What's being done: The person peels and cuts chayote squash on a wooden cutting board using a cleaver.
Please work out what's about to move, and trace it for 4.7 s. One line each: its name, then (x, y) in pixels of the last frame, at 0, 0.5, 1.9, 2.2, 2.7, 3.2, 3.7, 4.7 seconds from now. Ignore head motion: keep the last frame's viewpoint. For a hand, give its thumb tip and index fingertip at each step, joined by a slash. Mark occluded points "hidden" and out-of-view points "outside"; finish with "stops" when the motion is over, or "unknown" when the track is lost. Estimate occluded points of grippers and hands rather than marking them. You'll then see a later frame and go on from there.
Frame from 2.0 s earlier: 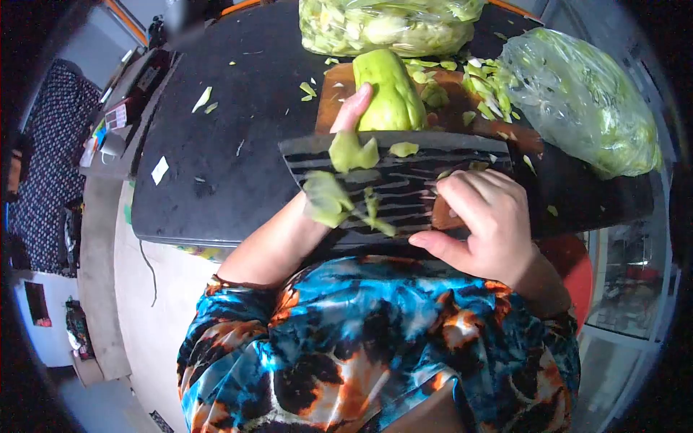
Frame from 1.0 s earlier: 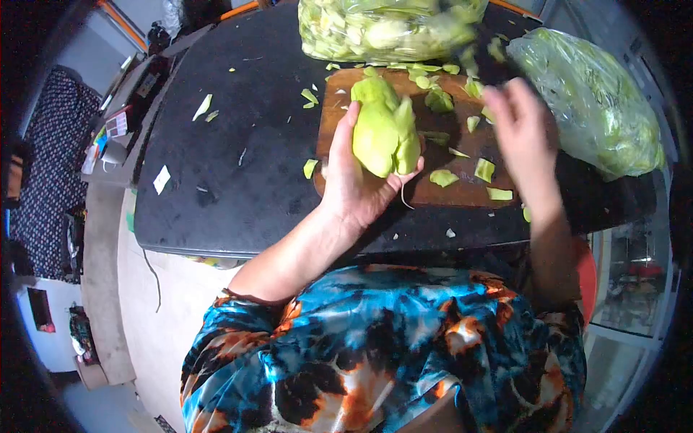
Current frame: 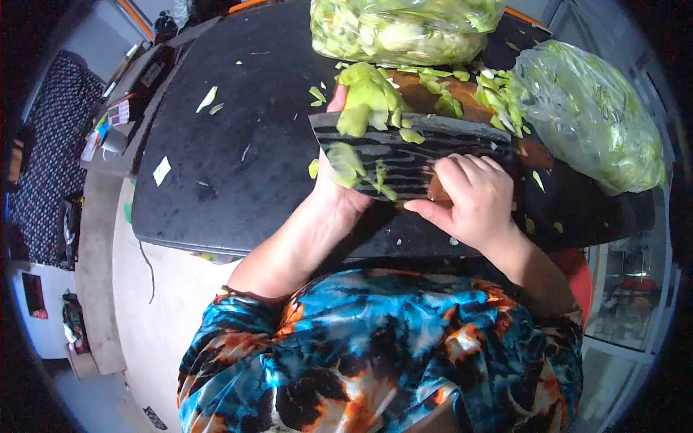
green chayote squash: (368, 95) (393, 120) (400, 110) (409, 138) (387, 96) (395, 118) (379, 102) (391, 120)
cleaver with striped dark blade: (407, 156) (434, 42) (415, 187) (462, 56) (452, 166) (417, 191) (412, 167) (408, 205)
left hand: (336, 86)/(384, 89) (361, 97)/(403, 99) (366, 95)/(413, 103) (377, 108)/(422, 118) (350, 96)/(409, 100) (355, 94)/(411, 103) (332, 93)/(397, 93) (342, 91)/(408, 98)
right hand: (407, 206)/(447, 187) (456, 92)/(481, 111) (420, 245)/(472, 212) (477, 94)/(503, 116) (461, 228)/(499, 201) (419, 246)/(464, 222) (403, 222)/(450, 200) (420, 269)/(470, 223)

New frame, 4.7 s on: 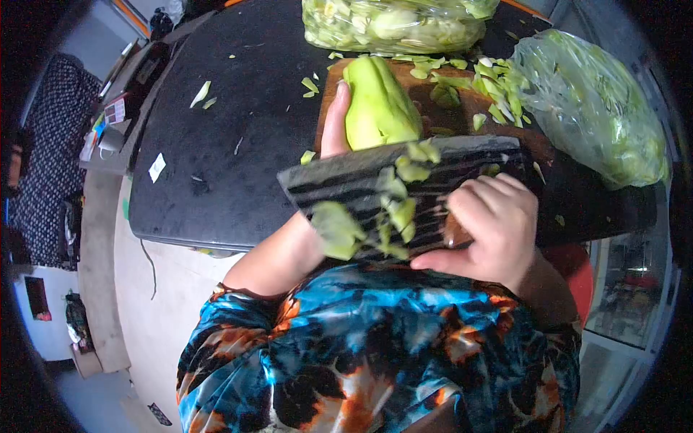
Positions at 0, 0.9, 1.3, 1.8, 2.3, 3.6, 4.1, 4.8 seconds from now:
green chayote squash: (380, 108) (384, 108) (386, 127) (385, 87) (398, 127) (383, 91) (419, 150) (414, 149)
cleaver with striped dark blade: (398, 197) (404, 186) (432, 96) (423, 148) (458, 56) (440, 151) (473, 62) (435, 62)
left hand: (328, 80)/(398, 85) (341, 84)/(402, 92) (347, 93)/(403, 98) (341, 94)/(400, 92) (353, 92)/(414, 99) (338, 88)/(406, 90) (380, 102)/(431, 108) (377, 100)/(429, 107)
right hand: (412, 265)/(465, 216) (415, 251)/(468, 211) (439, 139)/(479, 146) (435, 205)/(484, 189) (475, 80)/(499, 103) (455, 214)/(499, 191) (496, 86)/(512, 110) (458, 95)/(482, 115)

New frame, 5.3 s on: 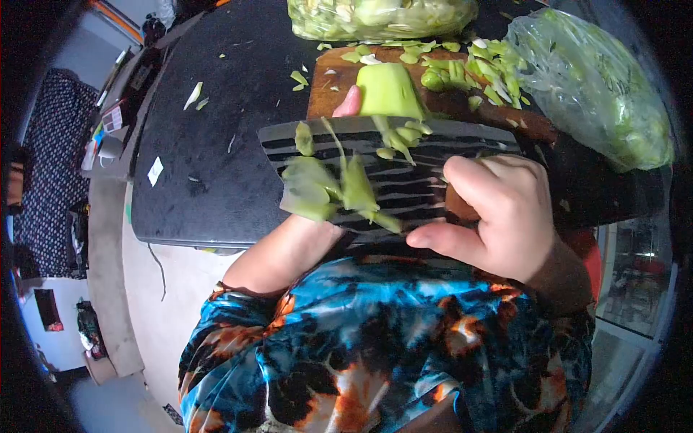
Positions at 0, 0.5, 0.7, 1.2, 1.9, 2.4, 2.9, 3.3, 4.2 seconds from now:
green chayote squash: (389, 95) (376, 114) (367, 134) (363, 88) (382, 128) (373, 109) (374, 108) (370, 90) (403, 140)
cleaver with striped dark blade: (388, 173) (462, 25) (422, 119) (411, 128) (427, 95) (384, 205) (377, 206) (400, 154) (463, 57)
left hand: (342, 97)/(397, 97) (326, 83)/(392, 86) (326, 87)/(389, 85) (325, 103)/(381, 91) (325, 96)/(385, 90) (318, 88)/(372, 74) (321, 87)/(383, 74) (316, 93)/(387, 85) (362, 91)/(411, 96)
right hand: (409, 242)/(467, 204) (481, 55)/(487, 74) (445, 193)/(492, 170) (412, 196)/(468, 179) (431, 149)/(477, 148) (401, 280)/(458, 225) (398, 280)/(450, 220) (407, 207)/(460, 180) (478, 96)/(505, 111)

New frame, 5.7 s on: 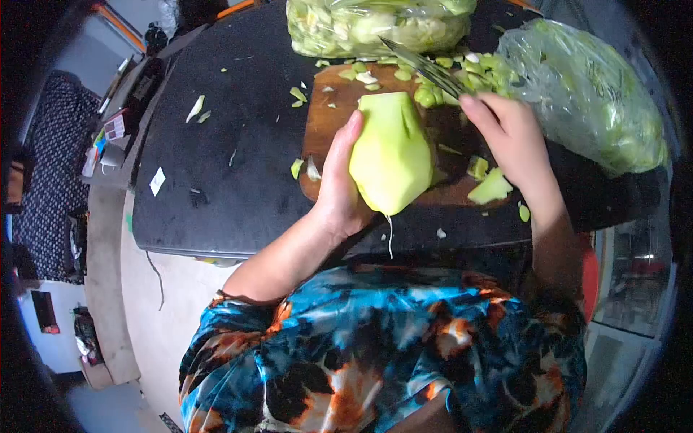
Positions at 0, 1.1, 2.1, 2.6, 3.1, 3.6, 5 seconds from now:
green chayote squash: (391, 153) (380, 90) (376, 98) (378, 109) (385, 83) (371, 108) (373, 86)
cleaver with striped dark blade: (424, 69) (434, 47) (362, 189) (442, 27) (392, 152) (464, 39) (379, 166)
left hand: (352, 105)/(401, 107) (338, 59)/(391, 69) (339, 88)/(386, 77) (342, 86)/(399, 95) (341, 89)/(388, 94) (333, 86)/(387, 89) (328, 91)/(384, 87)
right hand: (461, 101)/(485, 121) (458, 81)/(479, 98) (385, 258)/(426, 202) (464, 73)/(484, 91) (405, 211)/(453, 179) (499, 87)/(504, 113) (400, 236)/(448, 185)

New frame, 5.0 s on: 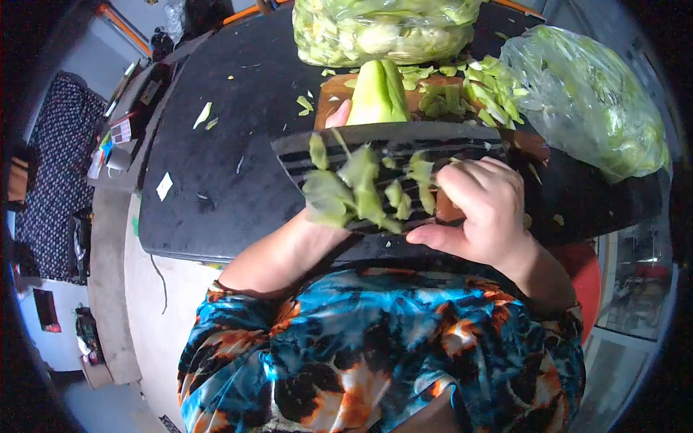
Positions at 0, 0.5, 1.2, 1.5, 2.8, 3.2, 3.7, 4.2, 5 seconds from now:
green chayote squash: (379, 97) (393, 127) (388, 100) (389, 83) (376, 118) (379, 119) (378, 114) (360, 94) (373, 90)
cleaver with striped dark blade: (386, 175) (448, 41) (394, 176) (412, 134) (456, 50) (426, 103) (393, 193) (382, 153) (383, 168)
left hand: (336, 102)/(390, 99) (353, 108)/(416, 121) (344, 101)/(397, 99) (350, 110)/(391, 115) (337, 103)/(400, 107) (340, 100)/(398, 97) (334, 99)/(396, 93) (324, 97)/(373, 93) (331, 97)/(387, 90)
right hand: (405, 243)/(451, 193) (469, 73)/(487, 97) (407, 238)/(457, 200) (414, 194)/(464, 175) (474, 78)/(494, 103) (452, 153)/(484, 168) (396, 254)/(446, 218) (384, 207)/(430, 177) (402, 228)/(452, 190)

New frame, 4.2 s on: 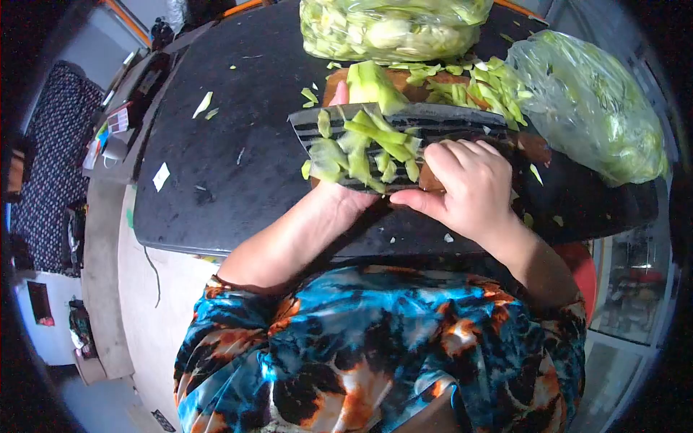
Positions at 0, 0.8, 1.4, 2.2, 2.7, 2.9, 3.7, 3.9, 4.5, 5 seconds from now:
green chayote squash: (372, 87) (387, 84) (368, 72) (377, 97) (386, 91) (387, 92) (426, 127) (394, 110) (382, 147) (382, 91)
cleaver with striped dark blade: (394, 147) (398, 162) (386, 132) (440, 58) (397, 177) (393, 179) (436, 36) (439, 71) (426, 114) (399, 178)
left hand: (335, 88)/(385, 86) (343, 88)/(401, 84) (359, 106)/(393, 104) (332, 81)/(399, 85) (333, 90)/(398, 84) (331, 90)/(395, 86) (377, 108)/(442, 119) (338, 90)/(415, 97) (328, 104)/(408, 105) (328, 89)/(407, 91)
right hand: (395, 201)/(441, 173) (416, 223)/(465, 187) (385, 185)/(431, 162) (462, 109)/(476, 131) (405, 242)/(456, 205) (401, 242)/(454, 203) (461, 72)/(463, 96) (471, 129)/(478, 135) (433, 177)/(475, 160) (406, 245)/(462, 207)

